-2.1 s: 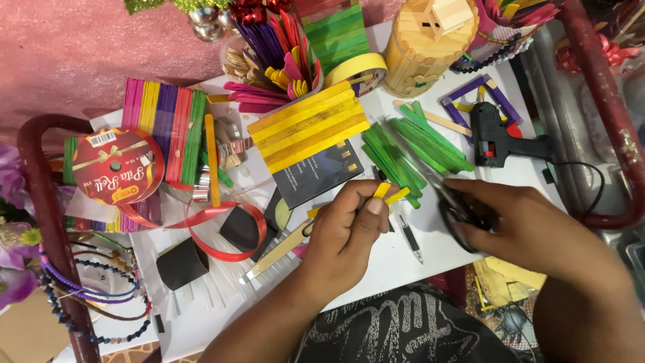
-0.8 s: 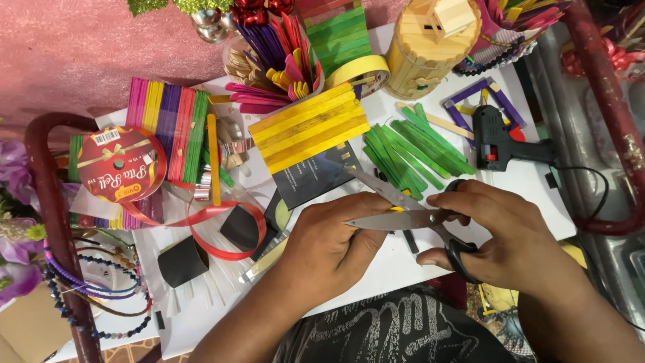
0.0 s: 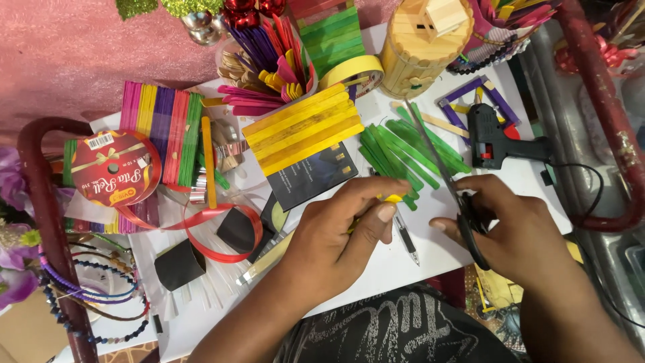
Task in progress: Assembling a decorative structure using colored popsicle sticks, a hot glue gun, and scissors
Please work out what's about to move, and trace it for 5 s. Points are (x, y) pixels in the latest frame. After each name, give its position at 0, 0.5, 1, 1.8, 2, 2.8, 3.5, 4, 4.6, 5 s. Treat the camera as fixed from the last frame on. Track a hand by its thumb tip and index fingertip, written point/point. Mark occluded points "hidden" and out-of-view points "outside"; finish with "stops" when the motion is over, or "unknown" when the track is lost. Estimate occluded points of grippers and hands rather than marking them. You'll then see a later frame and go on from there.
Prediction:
black-handled scissors: (457, 197) (440, 194) (433, 208) stops
black hot glue gun: (494, 141) (494, 141) (519, 134) (644, 128) (589, 159) (530, 130) (520, 135) (522, 132) (524, 132) (518, 130)
yellow popsicle stick: (392, 199) (394, 205) (457, 169) (452, 175) (444, 182) (415, 140) (417, 137) (419, 137) (421, 137) (420, 128)
left hand: (385, 209)/(404, 188) (402, 193)/(412, 183) (434, 174)/(431, 167) (431, 181)/(426, 170) (433, 180)/(423, 156) (400, 160)/(411, 152) (400, 159)/(408, 145) (402, 163)/(411, 144) (404, 163)/(414, 139) (401, 160)/(414, 134)
right hand: (437, 231)/(457, 190) (437, 230)/(458, 200) (524, 170)/(512, 131) (579, 178)/(568, 124) (490, 189)/(492, 173) (453, 157)/(462, 157) (451, 156)/(463, 165) (452, 156)/(468, 165) (457, 153)/(468, 159) (453, 151)/(463, 157)

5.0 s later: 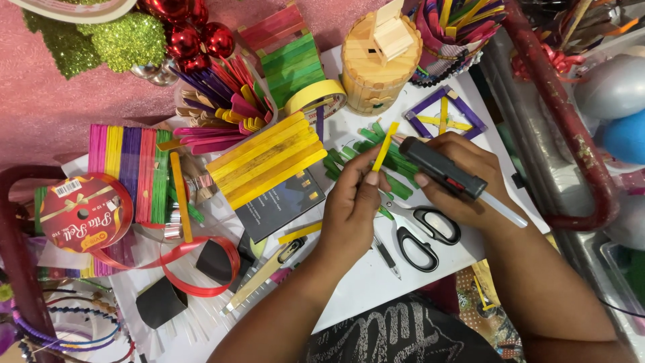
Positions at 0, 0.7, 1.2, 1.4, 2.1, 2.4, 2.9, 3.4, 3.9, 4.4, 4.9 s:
black hot glue gun: (443, 169) (433, 138) (438, 138) (431, 135) (431, 134) (430, 134) (426, 142) (422, 148) (420, 151) (420, 154) (419, 157)
yellow popsicle stick: (385, 147) (371, 129) (373, 127) (372, 125) (372, 125) (371, 124) (367, 121) (365, 117) (364, 115) (365, 111) (363, 108)
left hand: (370, 180)/(380, 153) (365, 170)/(367, 150) (364, 169)/(366, 151) (364, 168)/(367, 150) (362, 169)/(366, 148) (362, 169)/(366, 147) (362, 167)/(364, 146) (363, 166)/(365, 147) (362, 165)/(364, 149) (367, 165)/(366, 150) (365, 164)/(366, 155)
right hand: (417, 168)/(429, 173) (410, 139)/(418, 122) (412, 137)/(422, 136) (406, 133)/(417, 135) (407, 131)/(425, 138) (404, 132)/(424, 143) (406, 143)/(421, 149) (407, 151)/(420, 154) (411, 155)/(421, 158) (405, 163)/(431, 157) (404, 168)/(423, 158)

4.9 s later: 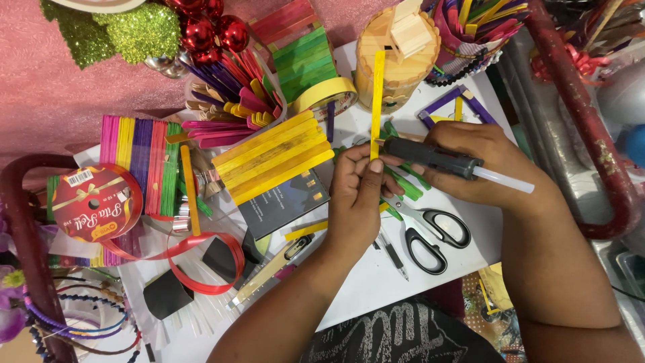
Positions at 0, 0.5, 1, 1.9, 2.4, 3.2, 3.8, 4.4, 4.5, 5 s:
black hot glue gun: (432, 158) (436, 159) (486, 144) (468, 145) stops
yellow popsicle stick: (377, 106) (376, 106) (382, 114) (426, 148) (438, 109) (286, 192) stops
left hand: (377, 163)/(378, 154) (376, 163)/(376, 160) (383, 171)/(381, 170) (416, 206)/(414, 204) (407, 223)/(424, 235) (210, 201)/(215, 191) (231, 207)/(232, 196) (234, 209)/(234, 197) stops
right hand: (417, 168)/(437, 159) (420, 166)/(438, 160) (484, 166)/(490, 129) (433, 201)/(428, 186) (420, 188)/(428, 175) (338, 181)/(330, 177) (334, 183)/(326, 175) stops

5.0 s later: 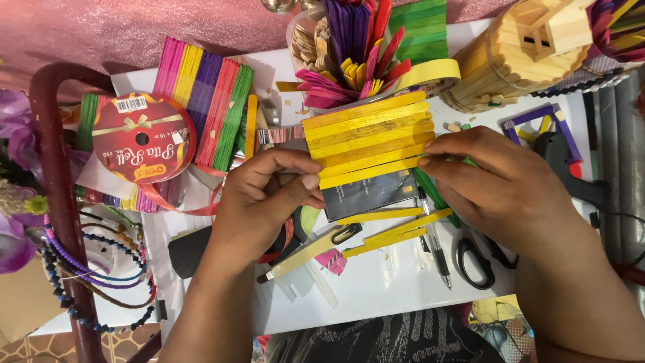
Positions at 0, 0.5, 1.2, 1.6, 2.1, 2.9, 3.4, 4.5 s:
panel of yellow popsicle sticks: (368, 135) (368, 135) (371, 139) (379, 143) stops
left hand: (316, 182)/(318, 171) (334, 188)/(329, 173) (340, 182)/(338, 174) (347, 184)/(346, 177) (359, 185)/(360, 176) (324, 174)/(340, 159) (349, 180)/(352, 167) (355, 178)/(365, 165)
right hand: (430, 175)/(428, 168) (428, 171)/(423, 165) (419, 169)/(417, 167) (420, 179)/(401, 174) (421, 180)/(399, 172) (391, 210)/(392, 171) (392, 207)/(389, 176) (419, 167)/(441, 99)

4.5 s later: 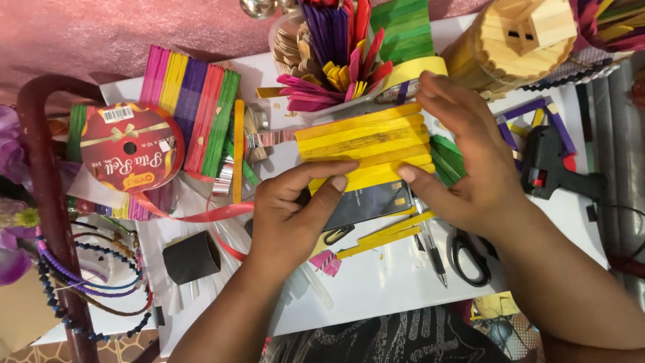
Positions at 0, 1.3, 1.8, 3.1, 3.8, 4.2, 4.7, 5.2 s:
black hot glue gun: (552, 163) (552, 163) (552, 163) (543, 163) (591, 174) (571, 170) (560, 168) (561, 169)
yellow popsicle stick: (364, 220) (364, 220) (372, 228) (549, 184) (527, 171) (519, 166) stops
left hand: (342, 180)/(352, 167) (328, 179)/(341, 170) (313, 180)/(333, 159) (502, 223)/(510, 210) (479, 215)/(480, 204) (468, 211)/(475, 191) stops
right hand: (406, 168)/(424, 99) (411, 220)/(404, 193) (404, 214)/(416, 223) (558, 203)/(575, 147) (574, 199)/(579, 170) (548, 185)/(526, 184) (544, 182)/(523, 188) (544, 181)/(525, 195)

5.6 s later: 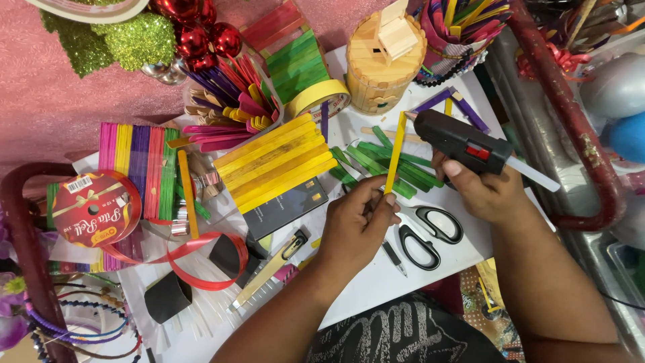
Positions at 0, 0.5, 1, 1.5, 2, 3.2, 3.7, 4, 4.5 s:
black hot glue gun: (464, 142) (456, 146) (452, 150) (446, 155) (437, 161) (431, 172) (432, 175) (431, 177) (436, 181)
yellow popsicle stick: (396, 152) (391, 151) (390, 149) (385, 144) (379, 142) (377, 139) stops
left hand: (389, 200)/(394, 181) (385, 198)/(390, 179) (384, 197)/(389, 176) (381, 195)/(385, 172) (378, 191)/(383, 170) (379, 189)/(381, 172) (378, 187)/(382, 176) stops
right hand: (439, 158)/(433, 172) (437, 159)/(436, 177) (438, 165)/(441, 179) (431, 167)/(437, 177) (429, 172)/(436, 177) (429, 189)/(442, 185) (430, 192)/(447, 190) (428, 194)/(443, 192) (425, 195)/(431, 185)

